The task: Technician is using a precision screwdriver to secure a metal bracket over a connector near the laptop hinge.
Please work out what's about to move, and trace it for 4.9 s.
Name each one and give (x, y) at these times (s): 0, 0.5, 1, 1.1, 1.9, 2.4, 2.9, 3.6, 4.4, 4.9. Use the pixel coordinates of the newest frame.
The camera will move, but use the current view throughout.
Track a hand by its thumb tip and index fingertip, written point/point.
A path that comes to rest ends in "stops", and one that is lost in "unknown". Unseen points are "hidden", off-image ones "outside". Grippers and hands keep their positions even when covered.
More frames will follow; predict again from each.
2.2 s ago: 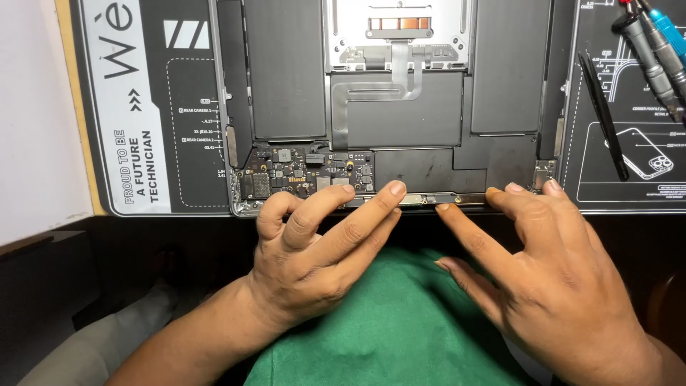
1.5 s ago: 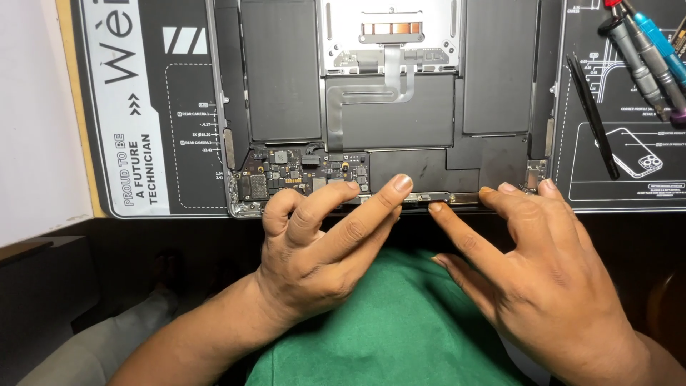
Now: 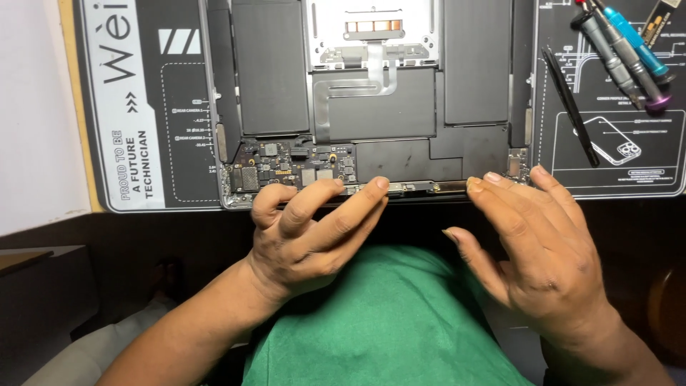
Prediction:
blue precision screwdriver: (632, 39) (632, 39) (632, 39) (632, 39) (632, 39) (632, 39) (632, 39) (632, 39) outside outside
left hand: (377, 190)/(385, 193) (384, 211)/(398, 211) (436, 198)/(446, 184) (435, 195)/(449, 182) (438, 211)/(463, 191) (446, 202)/(464, 188) (454, 197)/(464, 194) (460, 200)/(464, 199) (423, 209)/(452, 195) (418, 215)/(447, 200)
right hand: (451, 227)/(473, 191) (445, 219)/(451, 192) (454, 225)/(457, 190) (453, 229)/(460, 192) (474, 230)/(496, 205) outside outside/(683, 105) outside outside outside

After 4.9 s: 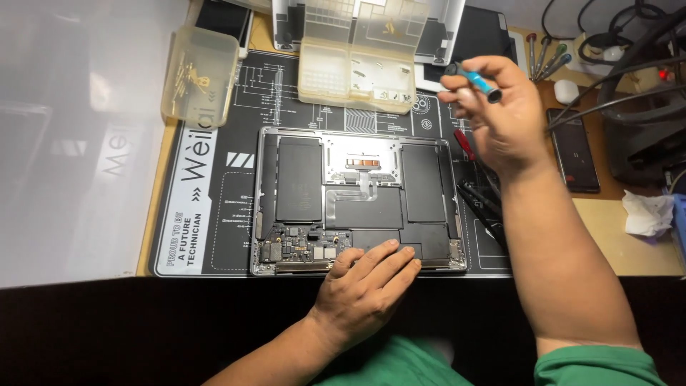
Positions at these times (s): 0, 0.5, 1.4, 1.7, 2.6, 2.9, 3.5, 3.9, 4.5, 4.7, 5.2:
blue precision screwdriver: (479, 84) (417, 53) (426, 51) (468, 65) (547, 127) (543, 139) (553, 147) (554, 226) (523, 266) (516, 267) (507, 269)
left hand: (400, 272)/(417, 264) (400, 267)/(415, 261) (402, 264)/(415, 260) (400, 267)/(416, 261) (409, 267)/(420, 260) (410, 264)/(421, 260) (413, 262)/(421, 259) stops
right hand: (460, 95)/(467, 68) (407, 58)/(407, 63) (413, 59)/(412, 65) (455, 74)/(452, 75) (535, 128)/(528, 135) (531, 141)/(527, 141) (541, 147)/(536, 146) (537, 225)/(532, 217) (505, 265)/(503, 256) (498, 266)/(498, 258) (491, 267)/(490, 259)

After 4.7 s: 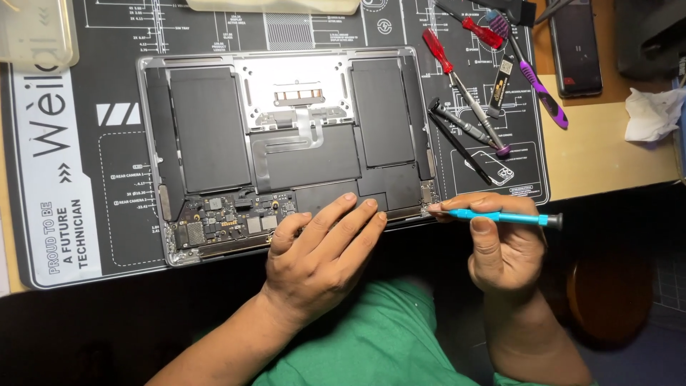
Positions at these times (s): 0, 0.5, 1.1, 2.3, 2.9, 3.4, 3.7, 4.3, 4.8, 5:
blue precision screwdriver: (499, 217) (488, 218) (481, 237) (469, 217) (470, 199) (466, 199) (477, 215) (445, 226) (451, 225) (457, 223)
left hand: (370, 225)/(381, 218) (366, 225)/(381, 218) (365, 224)/(379, 217) (399, 223)/(378, 225) (382, 212)/(385, 201) (387, 213)/(387, 224) (386, 211)/(371, 229) (369, 208)/(363, 226) (372, 206)/(360, 224) (378, 208)/(362, 224)
right hand: (478, 219)/(477, 208) (469, 219)/(468, 209) (460, 232)/(454, 223) (449, 222)/(448, 211) (453, 203)/(446, 197) (450, 205)/(443, 196) (457, 221)/(454, 209) (424, 231)/(419, 218) (428, 228)/(425, 217) (434, 225)/(431, 214)

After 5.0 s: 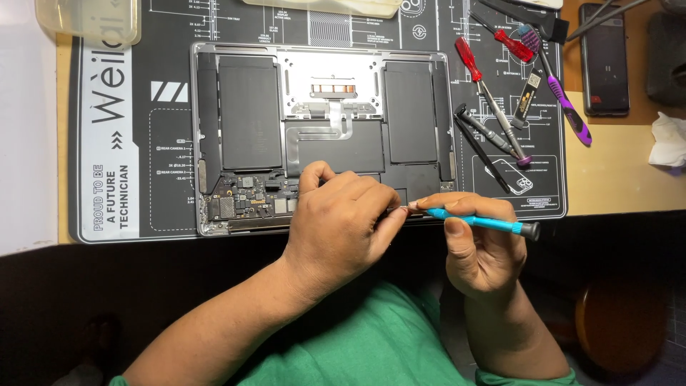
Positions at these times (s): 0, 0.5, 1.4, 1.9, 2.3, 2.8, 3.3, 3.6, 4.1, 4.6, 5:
blue precision screwdriver: (477, 221) (517, 228) (507, 227) (499, 230) (492, 231) (489, 227) (487, 220) (486, 217) (481, 219) (487, 221) (487, 213)
left hand: (401, 200)/(384, 214) (376, 264)/(419, 237) (366, 243)/(411, 211) stops
right hand: (454, 221)/(452, 210) (493, 225)/(497, 214) (486, 222)/(488, 214) (478, 228)/(479, 216) (473, 231)/(476, 216) (467, 227)/(478, 214) (452, 214)/(466, 210) (450, 212)/(547, 218) (510, 243)/(526, 221) (483, 229)/(515, 222) (501, 231)/(533, 216)

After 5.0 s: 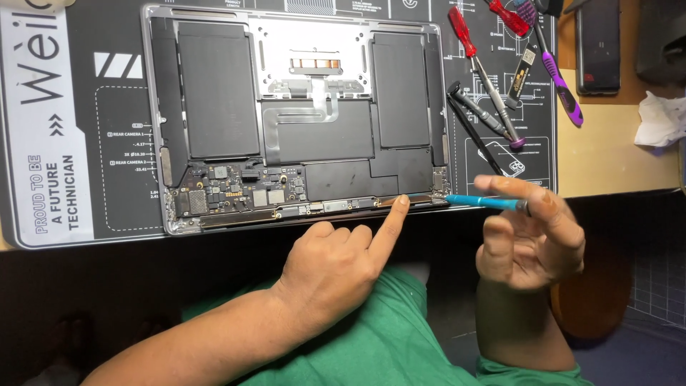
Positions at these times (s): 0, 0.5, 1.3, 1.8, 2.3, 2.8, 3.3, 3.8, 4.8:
blue precision screwdriver: (486, 203) (485, 203) (485, 206) (485, 206) (561, 190) (515, 83) hidden hidden (503, 94)
red-handled screwdriver: (469, 48) (469, 48) (469, 48) (469, 48) (469, 48) (469, 48) (473, 43) (482, 6) (504, 207)
left hand: (351, 238)/(403, 201) (354, 237)/(403, 201) (354, 236)/(403, 201) (350, 238)/(403, 201) (349, 239)/(404, 201) (386, 236)/(403, 202) (387, 240)/(404, 203) (383, 240)/(402, 205) (389, 234)/(405, 201)
right hand: (499, 220)/(536, 206) (485, 205)/(536, 216) (484, 216)/(536, 220) (479, 205)/(537, 222) (570, 202)/(611, 209) (522, 91)/(522, 80) (483, 43)/(491, 32) (479, 12)/(484, 35) (496, 207)/(556, 202)

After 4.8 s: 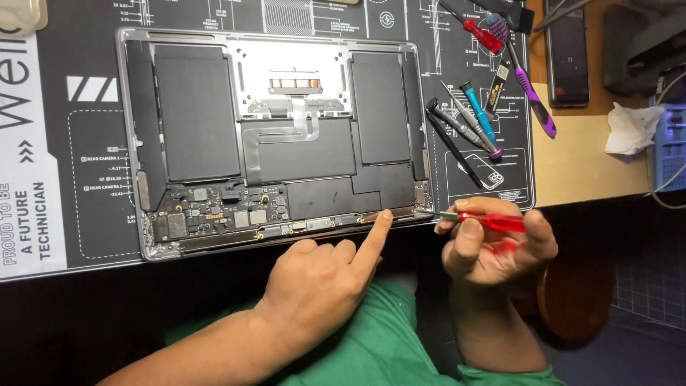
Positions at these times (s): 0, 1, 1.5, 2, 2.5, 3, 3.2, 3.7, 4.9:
red-handled screwdriver: (482, 220) (474, 216) (463, 225) (464, 221) (457, 226) (457, 230) (453, 231) (454, 226) (450, 226)
left hand: (373, 248)/(387, 215) (337, 253)/(387, 215) stops
right hand: (476, 219)/(531, 214) (467, 213)/(514, 211) (449, 226)/(498, 226) (445, 220)/(505, 217) (459, 238)/(494, 235) (445, 252)/(492, 239) (467, 248)/(485, 244) (473, 241)/(486, 244) (453, 233)/(482, 240)

